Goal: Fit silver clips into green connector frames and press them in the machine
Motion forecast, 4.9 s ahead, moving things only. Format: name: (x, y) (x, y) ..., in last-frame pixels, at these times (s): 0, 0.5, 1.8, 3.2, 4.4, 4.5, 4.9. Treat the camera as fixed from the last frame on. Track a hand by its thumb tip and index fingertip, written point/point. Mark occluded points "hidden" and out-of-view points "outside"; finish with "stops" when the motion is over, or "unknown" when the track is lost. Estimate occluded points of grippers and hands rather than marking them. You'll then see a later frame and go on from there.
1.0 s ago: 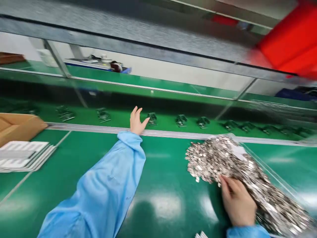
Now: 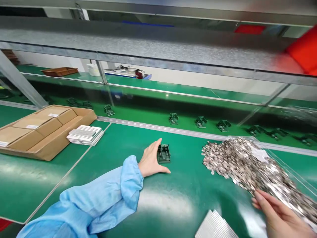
green connector frame: (163, 153) (199, 204) outside outside outside outside outside
small silver clip: (254, 192) outside hidden hidden hidden hidden hidden
left hand: (169, 170)/(161, 139) (201, 221)/(194, 189) outside/(214, 234) outside outside/(246, 234) outside/(248, 237) outside
right hand: (257, 195)/(256, 194) outside outside outside outside outside outside

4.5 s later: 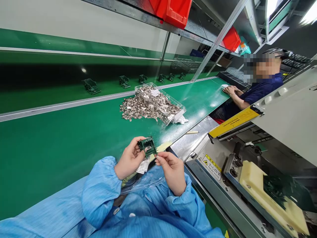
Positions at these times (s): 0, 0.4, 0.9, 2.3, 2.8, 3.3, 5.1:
green connector frame: (281, 190) (281, 190) (281, 190) (195, 174) (200, 177) (131, 118) (77, 86)
green connector frame: (148, 147) (150, 150) (148, 153) (298, 200) (298, 200) hidden hidden
left hand: (148, 149)/(147, 140) (147, 153)/(149, 143) (147, 155)/(148, 145) (197, 184)/(200, 167) (199, 184)/(205, 169) (129, 126)/(130, 108) unknown
right hand: (158, 156)/(156, 155) (151, 151)/(149, 152) (155, 156)/(158, 151) outside unknown

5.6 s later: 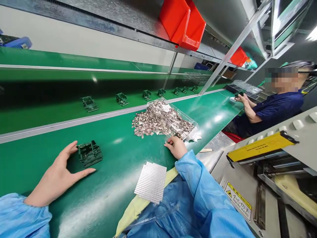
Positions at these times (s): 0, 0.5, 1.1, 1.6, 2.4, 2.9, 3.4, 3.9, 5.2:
green connector frame: (90, 153) (99, 158) (158, 173) (158, 178) (156, 183) (156, 184) (166, 196) (165, 175) (160, 170)
small silver clip: (165, 143) (166, 154) (166, 178) (161, 178) hidden hidden hidden hidden hidden
left hand: (93, 161)/(76, 140) (108, 163)/(94, 154) (157, 184)/(155, 164) (156, 183)/(156, 168) (155, 183)/(154, 173) (157, 186)/(156, 174) (169, 201)/(165, 184) (164, 176)/(159, 162) (159, 173)/(157, 160)
right hand: (165, 144)/(168, 144) (168, 143)/(167, 144) (167, 178)/(170, 174) (159, 179)/(166, 175) (159, 183)/(164, 178) (159, 187)/(166, 182) (167, 198)/(176, 196) (160, 201)/(155, 207) (175, 187)/(171, 186)

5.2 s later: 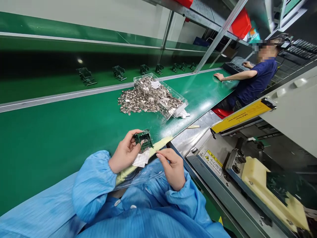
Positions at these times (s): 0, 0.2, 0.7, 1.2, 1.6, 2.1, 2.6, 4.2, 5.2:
green connector frame: (143, 139) (145, 142) (147, 144) (159, 159) (196, 177) outside outside hidden hidden
green connector frame: (283, 188) (283, 188) (283, 188) (283, 188) (283, 188) (283, 188) (265, 179) (120, 103) (81, 79)
left hand: (143, 143)/(142, 133) (143, 145)/(144, 134) (143, 148)/(146, 137) (160, 162)/(162, 148) (205, 180)/(205, 166) (265, 190)/(257, 166) (301, 211)/(286, 168) (119, 107)/(116, 93) outside
right hand: (159, 155)/(155, 154) (153, 147)/(151, 146) (145, 144)/(148, 148) (168, 180)/(175, 147) (212, 206)/(224, 174) outside outside (206, 163)/(203, 158) (147, 108)/(150, 108)

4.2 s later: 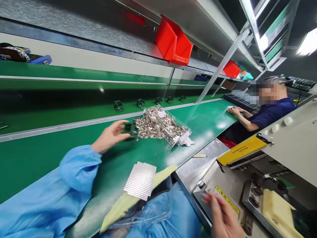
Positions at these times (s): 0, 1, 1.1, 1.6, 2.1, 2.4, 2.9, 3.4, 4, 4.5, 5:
green connector frame: (131, 130) (105, 108) stops
green connector frame: hidden hidden outside (67, 134) (87, 153) (116, 175) (122, 182) (120, 184) (127, 196) (144, 168) (152, 168)
small silver clip: hidden (152, 135) (152, 134) (150, 133) (130, 160) (126, 177) hidden hidden hidden hidden hidden
left hand: (131, 135)/(129, 123) (26, 107)/outside (10, 111)/outside (78, 134)/(69, 128) (90, 161)/(86, 141) (119, 187)/(114, 167) (122, 190)/(123, 173) (119, 187)/(121, 174) (129, 197)/(129, 184) (148, 175)/(145, 164) (153, 171)/(153, 160)
right hand: (212, 200)/(210, 195) (152, 134)/(155, 134) (152, 134)/(155, 135) (148, 131)/(154, 132) (134, 159)/(136, 163) (129, 178)/(128, 181) (125, 184)/(125, 186) (122, 187)/(127, 185) (130, 195)/(136, 198) (159, 191)/(152, 198) (145, 196)/(139, 209)

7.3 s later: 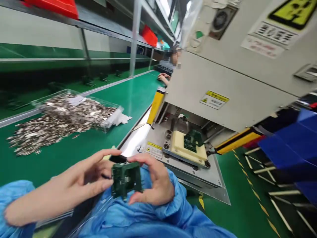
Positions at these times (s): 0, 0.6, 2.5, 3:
green connector frame: (194, 140) (189, 135) hidden hidden
green connector frame: (126, 179) (210, 140) hidden hidden
left hand: (116, 171)/(122, 152) (198, 147)/(195, 123) unknown
right hand: (129, 211)/(135, 160) (213, 147)/(224, 137) unknown

